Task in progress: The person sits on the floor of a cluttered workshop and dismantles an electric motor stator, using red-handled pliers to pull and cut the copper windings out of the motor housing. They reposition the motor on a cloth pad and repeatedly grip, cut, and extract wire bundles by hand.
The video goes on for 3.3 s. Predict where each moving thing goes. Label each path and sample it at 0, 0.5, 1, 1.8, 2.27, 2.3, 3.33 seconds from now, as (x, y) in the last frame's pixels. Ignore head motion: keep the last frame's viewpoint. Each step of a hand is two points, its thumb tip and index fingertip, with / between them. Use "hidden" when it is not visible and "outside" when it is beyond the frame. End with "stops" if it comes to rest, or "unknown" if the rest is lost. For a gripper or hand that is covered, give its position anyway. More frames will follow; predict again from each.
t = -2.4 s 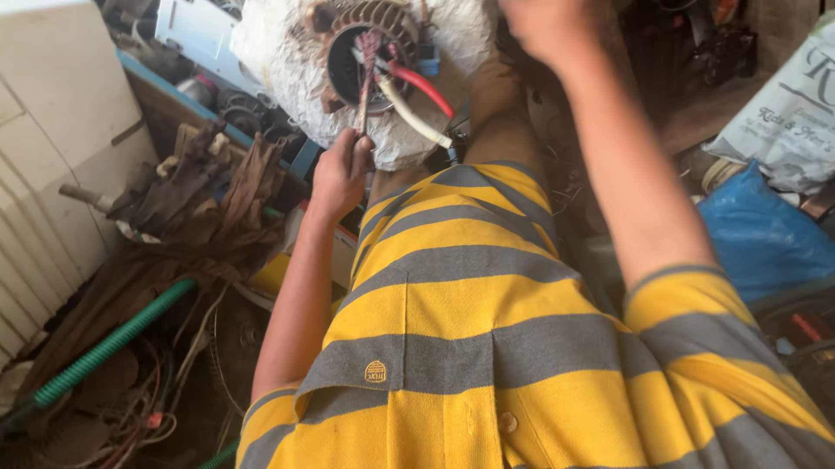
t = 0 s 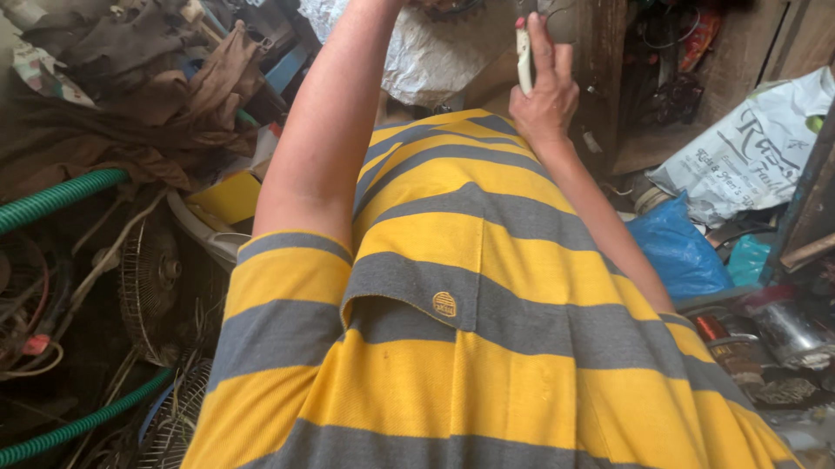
pliers with red and white handles: (524, 46) (541, 49) (528, 37) (505, 18) (495, 17) stops
bundle of copper winding wire: hidden hidden (432, 12) (473, 17) (471, 11) (470, 10) (444, 17)

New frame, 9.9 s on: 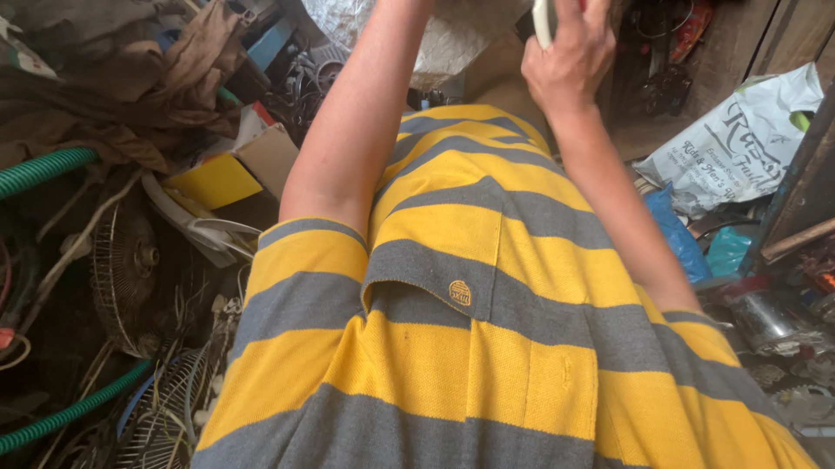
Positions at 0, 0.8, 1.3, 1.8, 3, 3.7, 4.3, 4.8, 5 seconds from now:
pliers with red and white handles: (544, 16) outside outside stops
bundle of copper winding wire: hidden (318, 14) (378, 28) (378, 74) outside outside (530, 27) outside (566, 65)

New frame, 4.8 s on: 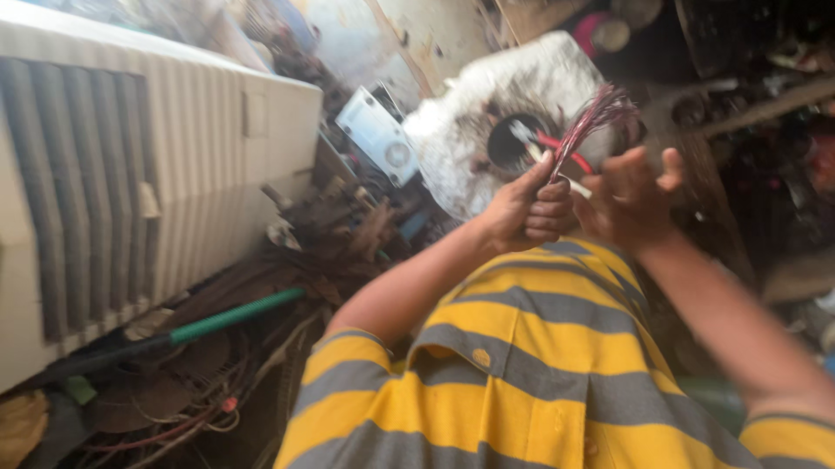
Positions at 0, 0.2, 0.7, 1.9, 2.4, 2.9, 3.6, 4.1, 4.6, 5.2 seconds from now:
pliers with red and white handles: (548, 152) (548, 152) (548, 152) (548, 152) (548, 152) (548, 152) (631, 180) (736, 206) (629, 190) (487, 167)
bundle of copper winding wire: (581, 133) (597, 204) (557, 200) (565, 190) outside hidden hidden hidden hidden hidden
left hand: (546, 155)/(535, 198) (574, 195)/(543, 244) (558, 190)/(545, 189) (522, 138)/(567, 158) (407, 161)/(417, 163) (479, 154)/(478, 159) (512, 165)/(509, 160) (500, 173)/(497, 168) unknown
right hand: (562, 190)/(592, 159) (583, 184)/(602, 174) (542, 228)/(552, 222) (638, 206)/(599, 220) outside unknown

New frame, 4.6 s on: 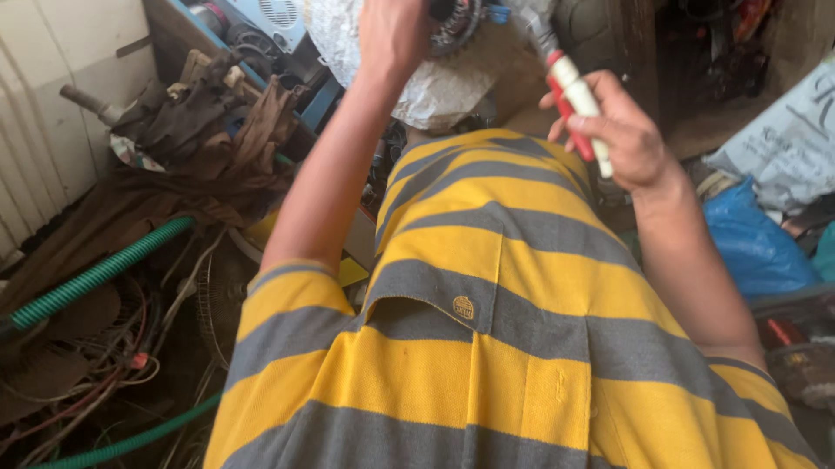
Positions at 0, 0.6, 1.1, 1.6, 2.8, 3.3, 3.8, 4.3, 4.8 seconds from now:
electric motor stator housing: (440, 20) (447, 19) (474, 15) (476, 12) (468, 20) (476, 18) (477, 16) (463, 26) (416, 8)
pliers with red and white handles: (571, 98) (383, 90) (345, 7) outside outside (378, 12) (346, 6) outside (784, 34)
right hand: (577, 123)/(565, 96) (506, 152)/(531, 139) (464, 85)/(494, 71) (469, 79)/(498, 64) (503, 47)/(535, 38) (499, 78)/(527, 67) (476, 80)/(504, 75) (470, 98)/(488, 91) (665, 123)/(678, 122)

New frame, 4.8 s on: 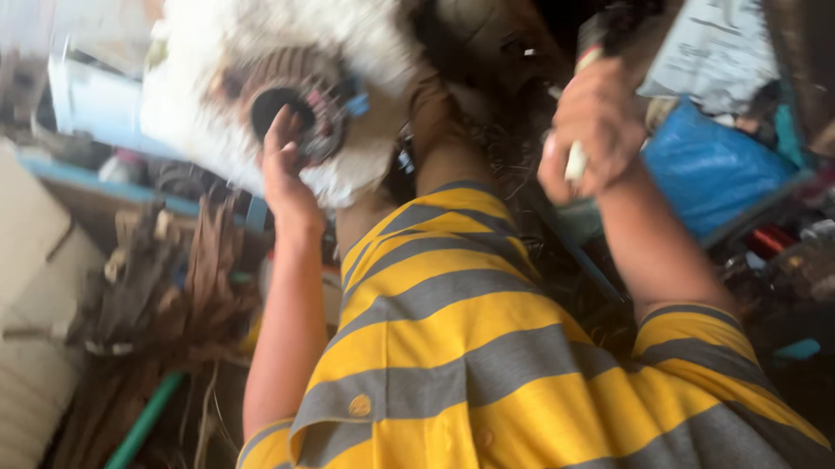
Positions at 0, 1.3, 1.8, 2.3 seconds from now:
electric motor stator housing: (294, 109) (229, 138) (242, 153) (243, 150)
left hand: (281, 145)/(283, 113) (198, 150)/(215, 141) (175, 135)/(198, 127) (166, 130)/(195, 121)
right hand: (558, 135)/(568, 132) (394, 117)/(399, 106) unknown

